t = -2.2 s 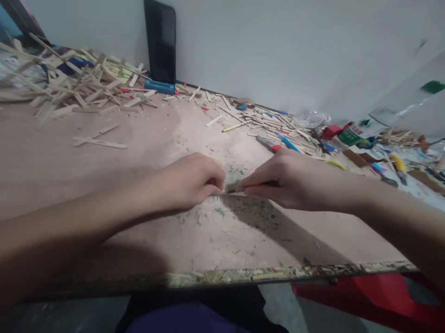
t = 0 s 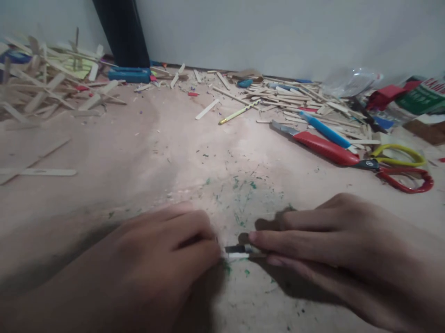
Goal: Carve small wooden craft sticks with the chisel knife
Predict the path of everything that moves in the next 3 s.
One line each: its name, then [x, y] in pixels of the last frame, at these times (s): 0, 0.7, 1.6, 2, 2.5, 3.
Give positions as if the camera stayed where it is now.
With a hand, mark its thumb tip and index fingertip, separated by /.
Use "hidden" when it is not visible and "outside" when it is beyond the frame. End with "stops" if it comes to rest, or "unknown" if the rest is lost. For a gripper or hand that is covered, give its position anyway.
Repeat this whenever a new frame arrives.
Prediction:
wooden-handled chisel knife: [299, 258] [292, 256] [326, 262] [404, 235] hidden hidden
small wooden craft stick: [233, 256] [226, 256] [229, 275] [228, 269] [226, 259] [224, 258]
left hand: [180, 251]/[213, 269] [196, 233]/[187, 274] [195, 256]/[184, 292] [203, 254]/[185, 289] [207, 251]/[195, 271] [203, 256]/[195, 274]
right hand: [268, 261]/[237, 260] [258, 255]/[233, 254] [301, 260]/[267, 265] [310, 214]/[331, 230] unknown

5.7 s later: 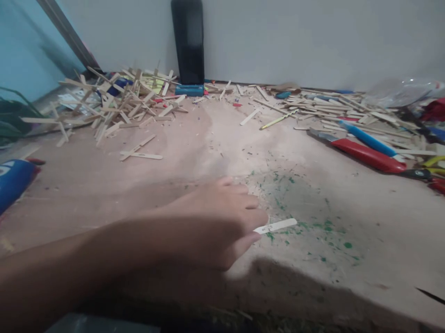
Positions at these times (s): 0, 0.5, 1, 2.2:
left hand: [251, 231]/[239, 238] [249, 231]/[235, 237] [246, 218]/[235, 230] [243, 213]/[243, 228]

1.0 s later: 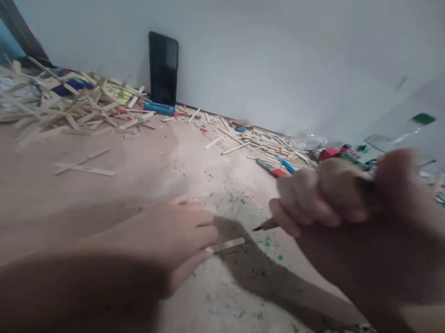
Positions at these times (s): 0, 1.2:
wooden-handled chisel knife: [313, 205] [275, 235]

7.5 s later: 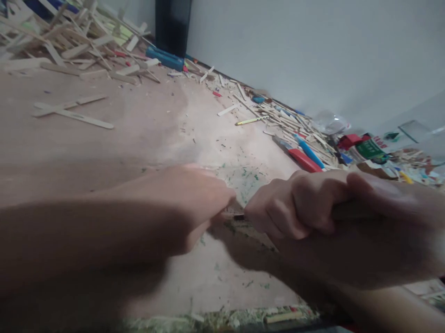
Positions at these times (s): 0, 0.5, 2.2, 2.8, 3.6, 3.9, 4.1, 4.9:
wooden-handled chisel knife: [309, 213] [314, 222] [295, 197] [296, 172] [319, 166] [322, 171] [306, 178] [318, 175]
small wooden craft stick: [231, 218] [230, 218] [226, 212] [231, 222] [234, 205] stops
left hand: [197, 218]/[199, 221] [213, 213]/[201, 218] [196, 179]/[200, 199] [208, 198]/[207, 210] [213, 189]/[207, 209] unknown

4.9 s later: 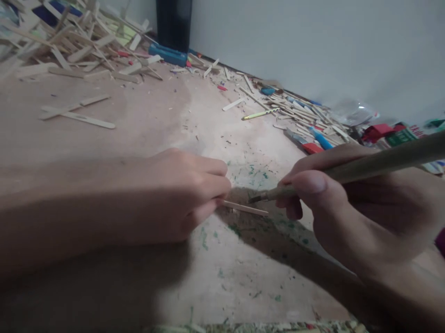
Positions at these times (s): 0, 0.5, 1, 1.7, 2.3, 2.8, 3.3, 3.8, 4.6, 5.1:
wooden-handled chisel knife: [341, 173] [321, 169] [315, 172] [314, 176] [325, 188] [328, 181] [325, 181] [322, 180] [319, 178] [303, 178]
left hand: [212, 190]/[206, 212] [213, 190]/[208, 210] [213, 192]/[208, 210] [216, 192]/[210, 214] [215, 193]/[207, 209] [212, 186]/[210, 208] [206, 193]/[206, 211] [210, 192]/[209, 212] [212, 196]/[216, 207] [213, 193]/[218, 207]
right hand: [271, 162]/[278, 193] [252, 176]/[273, 207] [249, 176]/[267, 212] [257, 176]/[268, 208] [265, 185]/[263, 200] [257, 177]/[259, 204] unknown

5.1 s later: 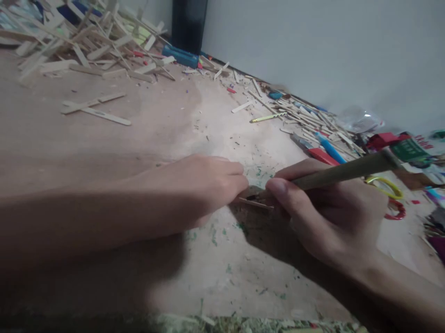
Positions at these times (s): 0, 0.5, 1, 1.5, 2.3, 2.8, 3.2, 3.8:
wooden-handled chisel knife: [316, 179] [338, 177] [324, 173] [316, 182] [325, 178] [340, 170] [322, 176] [318, 184]
left hand: [221, 191]/[226, 205] [224, 189]/[227, 207] [222, 190]/[223, 204] [215, 194]/[221, 203] [223, 193]/[227, 208] [229, 192]/[218, 214] [228, 193]/[220, 213] [232, 194]/[220, 212]
right hand: [262, 178]/[267, 203] [273, 173]/[273, 201] [264, 175]/[270, 203] [264, 173]/[266, 200] [261, 175]/[272, 203] [282, 174]/[290, 191] [267, 180]/[274, 201] [262, 178]/[277, 214]

